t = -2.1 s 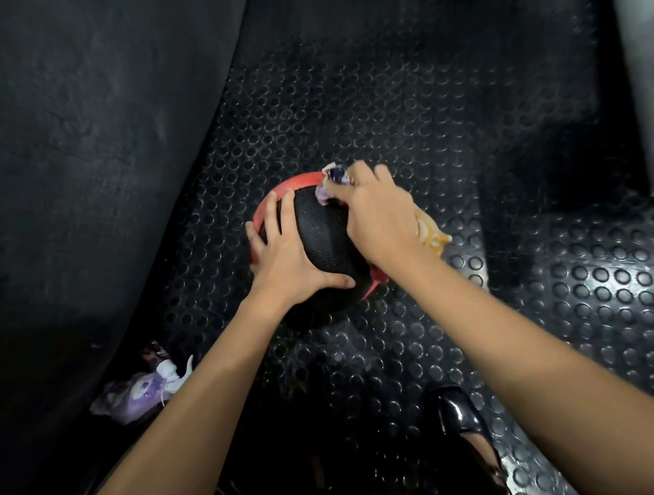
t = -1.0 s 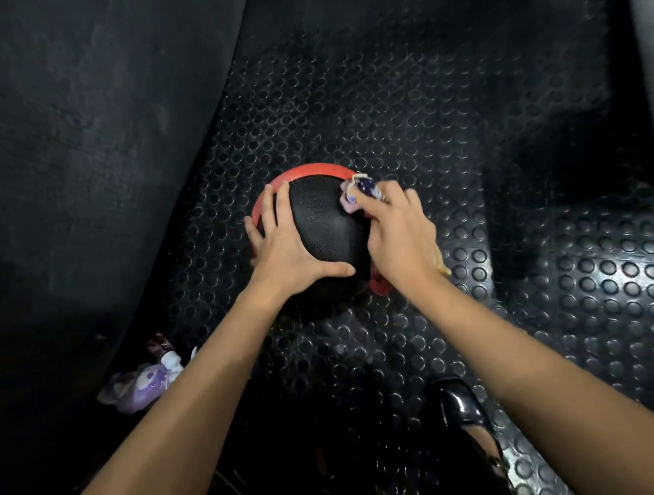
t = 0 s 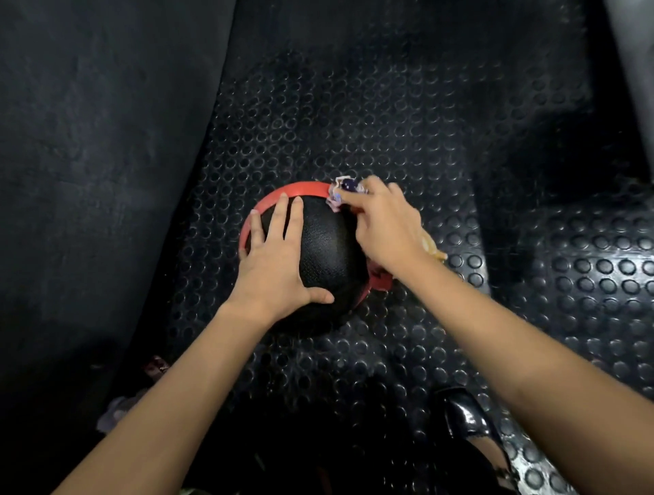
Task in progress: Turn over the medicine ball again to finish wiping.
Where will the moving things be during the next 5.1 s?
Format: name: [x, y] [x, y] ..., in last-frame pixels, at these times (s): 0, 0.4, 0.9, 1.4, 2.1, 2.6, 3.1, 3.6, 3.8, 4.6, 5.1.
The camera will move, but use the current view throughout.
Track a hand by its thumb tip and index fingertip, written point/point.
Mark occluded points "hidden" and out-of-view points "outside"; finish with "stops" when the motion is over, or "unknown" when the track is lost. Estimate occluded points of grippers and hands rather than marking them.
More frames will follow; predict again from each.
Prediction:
red and black medicine ball: [308, 253] [308, 254] [306, 257] [308, 254] [310, 255] [312, 249] [294, 226] [295, 229] [290, 234] [292, 244] [288, 251]
multicolored patchwork cloth: [379, 231] [373, 234] [369, 273] [389, 273] [392, 278] [390, 258] [380, 271] [349, 262] [358, 227] [364, 225] [374, 251]
left hand: [334, 297]/[295, 192] [338, 292]/[295, 189] [335, 294]/[291, 191] [336, 297]/[292, 194] [338, 300]/[297, 197] [332, 294]/[326, 186] [320, 249]/[271, 169] [313, 267]/[280, 174] [314, 274]/[281, 182] [319, 286]/[293, 197] [313, 297]/[273, 212]
right hand: [366, 205]/[332, 183] [358, 210]/[326, 187] [373, 252]/[346, 222] [390, 231]/[375, 209] [391, 244]/[377, 219] [392, 219]/[374, 194] [384, 230]/[369, 196] [338, 246]/[313, 211] [360, 201]/[329, 178] [359, 192]/[328, 170] [369, 218]/[345, 195]

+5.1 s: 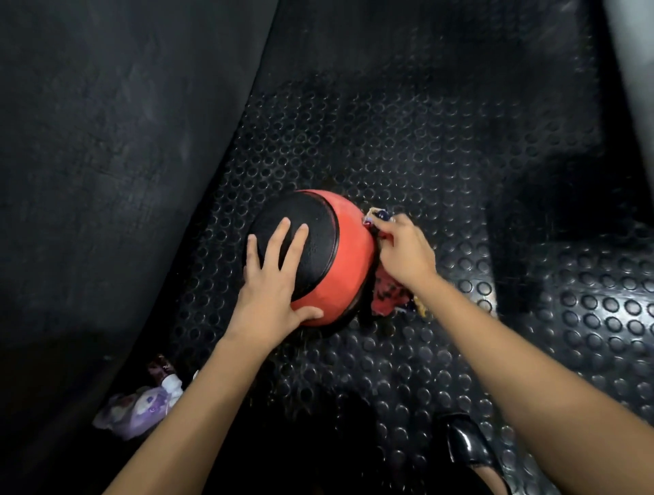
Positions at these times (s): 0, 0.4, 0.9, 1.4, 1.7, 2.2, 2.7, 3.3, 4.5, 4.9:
multicolored patchwork cloth: [390, 267] [378, 282] [376, 273] [369, 292] [369, 291] [373, 300] [380, 280] [396, 280] [382, 269] [378, 270]
left hand: [331, 307]/[300, 221] [336, 286]/[295, 199] [339, 299]/[307, 208] [343, 296]/[310, 206] [344, 294]/[312, 205] [344, 296]/[311, 206] [344, 299]/[320, 207] [357, 306]/[349, 215] [310, 220]/[310, 201] [300, 228]/[301, 208]
right hand: [388, 236]/[367, 211] [363, 238]/[362, 219] [372, 237]/[359, 224] [360, 257]/[344, 237] [360, 254]/[355, 234] [373, 269]/[363, 251] [378, 241]/[366, 225] [381, 241]/[365, 230] [369, 232]/[355, 217] [358, 235]/[342, 222]

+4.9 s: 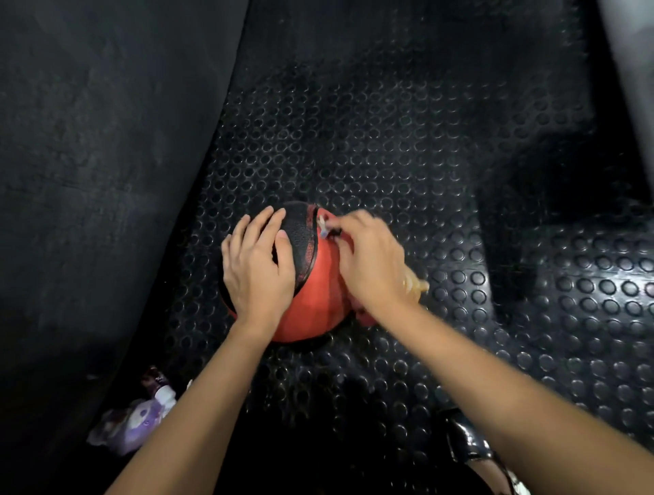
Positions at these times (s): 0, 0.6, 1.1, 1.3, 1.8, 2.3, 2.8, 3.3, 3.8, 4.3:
red and black medicine ball: [290, 272] [288, 274] [290, 276] [290, 277] [290, 280] [292, 279] [301, 288] [308, 289] [304, 285] [313, 255]
multicolored patchwork cloth: [364, 269] [362, 268] [364, 280] [367, 294] [366, 275] [368, 279] [388, 319] [389, 285] [386, 308] [380, 298]
left hand: [279, 231]/[280, 209] [281, 235]/[280, 211] [278, 238]/[276, 215] [278, 239]/[278, 215] [284, 248]/[285, 223] [294, 246]/[297, 223] [290, 248]/[278, 222] [303, 252]/[293, 228] [292, 242]/[285, 220] [324, 223]/[334, 206]
right hand: [340, 234]/[323, 222] [343, 228]/[325, 219] [356, 239]/[343, 224] [359, 248]/[345, 232] [354, 231]/[339, 219] [343, 239]/[325, 229] [372, 283]/[358, 266] [370, 241]/[354, 229] [368, 267]/[354, 251] [370, 270]/[360, 248]

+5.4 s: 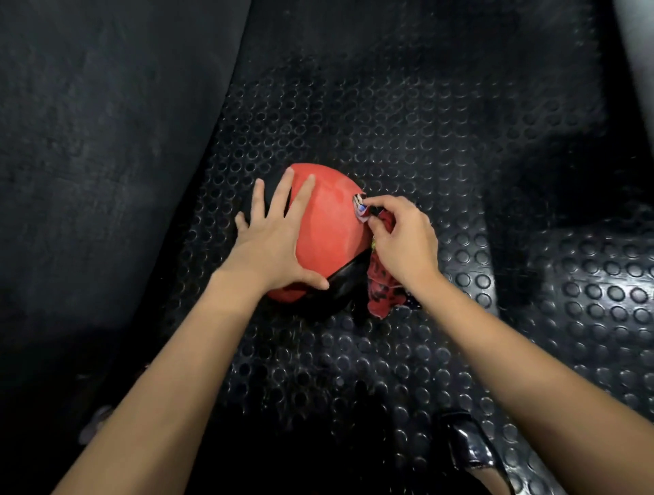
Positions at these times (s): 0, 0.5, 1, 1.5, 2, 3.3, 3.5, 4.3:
red and black medicine ball: [306, 234] [305, 239] [310, 241] [303, 243] [296, 243] [295, 247] stops
multicolored patchwork cloth: [382, 261] [384, 240] [382, 258] [383, 258] [368, 252] [367, 271] [367, 270] [349, 306]
left hand: [330, 288]/[309, 172] [339, 296]/[303, 184] [346, 293]/[303, 183] [342, 293]/[294, 188] [339, 284]/[276, 190] [280, 183]/[265, 168] [277, 189]/[265, 174] [262, 196]/[253, 176]
right hand: [370, 213]/[361, 197] [341, 192]/[330, 182] [334, 219]/[321, 205] [357, 215]/[339, 204] [342, 212]/[326, 198] [348, 231]/[335, 213] [360, 227]/[348, 208] [340, 264]/[333, 247]

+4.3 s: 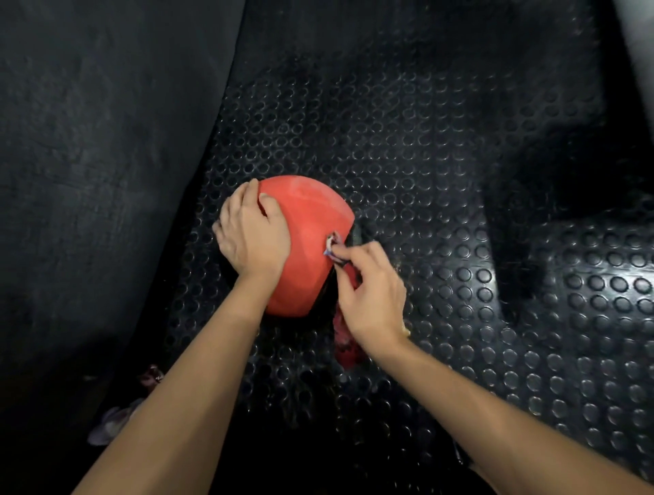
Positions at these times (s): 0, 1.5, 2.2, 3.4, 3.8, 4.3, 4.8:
red and black medicine ball: [289, 246] [296, 266] [296, 272] [296, 286] [298, 289] [305, 290] [296, 287]
multicolored patchwork cloth: [347, 303] [364, 260] [378, 280] [373, 278] [372, 285] [379, 258] [373, 293]
left hand: [259, 196]/[250, 177] [281, 239]/[281, 207] [270, 217]/[260, 195] [286, 242]/[283, 213] [291, 250]/[290, 220] [302, 250]/[300, 221] [281, 247]/[280, 219]
right hand: [337, 262]/[330, 245] [327, 211]/[310, 206] [352, 233]/[339, 219] [328, 233]/[312, 225] [328, 235]/[308, 227] [352, 208]/[333, 204] [349, 244]/[333, 229]

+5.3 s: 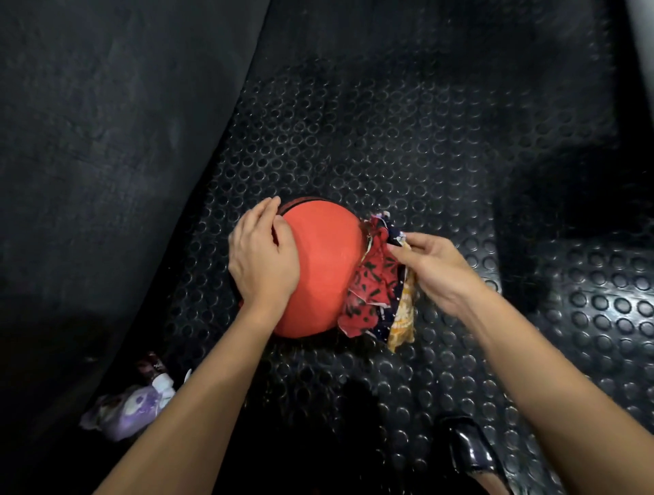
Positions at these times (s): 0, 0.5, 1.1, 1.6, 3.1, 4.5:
left hand: [277, 218]/[276, 193] [281, 220]/[278, 196] [311, 207]/[304, 185] [309, 226]/[292, 201] [303, 232]/[287, 208] [338, 237]/[339, 207]
right hand: [383, 249]/[380, 241] [370, 233]/[378, 247] [377, 239]/[371, 239] [360, 226]/[356, 220] [372, 248]/[374, 234] [384, 234]/[383, 227]

